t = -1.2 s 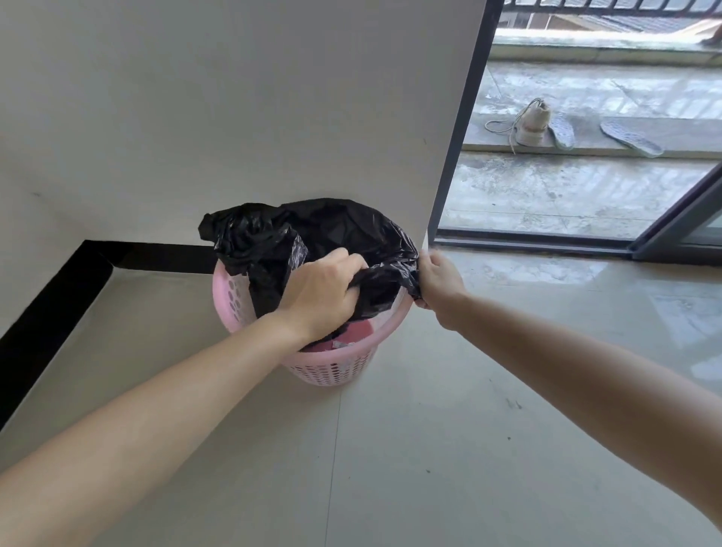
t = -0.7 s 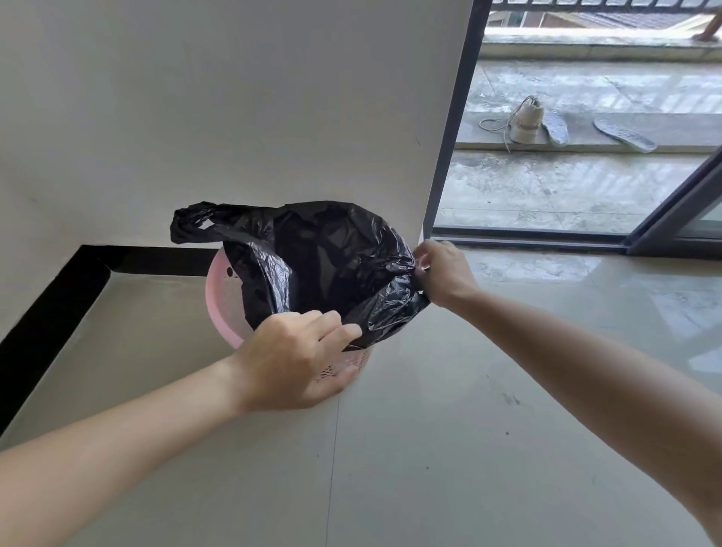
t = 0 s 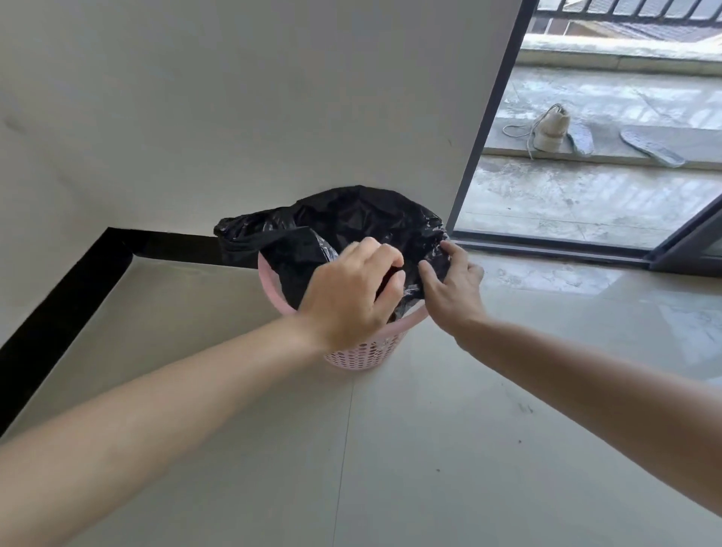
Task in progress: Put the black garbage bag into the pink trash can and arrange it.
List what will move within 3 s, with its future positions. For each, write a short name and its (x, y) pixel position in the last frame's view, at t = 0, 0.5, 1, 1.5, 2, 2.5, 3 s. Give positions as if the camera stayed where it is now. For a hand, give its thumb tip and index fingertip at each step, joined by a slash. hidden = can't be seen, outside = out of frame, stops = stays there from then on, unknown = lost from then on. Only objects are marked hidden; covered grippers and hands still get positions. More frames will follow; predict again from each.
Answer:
black garbage bag: (344, 235) (353, 248) (346, 251) (348, 267) (353, 266) (334, 269) (344, 272)
left hand: (403, 273)/(396, 265) (303, 282)/(329, 244) (273, 266)/(283, 262) (270, 331)/(269, 332) (328, 343)/(335, 325) (358, 315)/(343, 309) (259, 288)/(250, 235)
right hand: (424, 261)/(440, 241) (420, 254)/(429, 231) (357, 303)/(366, 299) (363, 353)/(350, 354) (434, 283)/(428, 275) (448, 264)/(445, 269) (429, 264)/(423, 220)

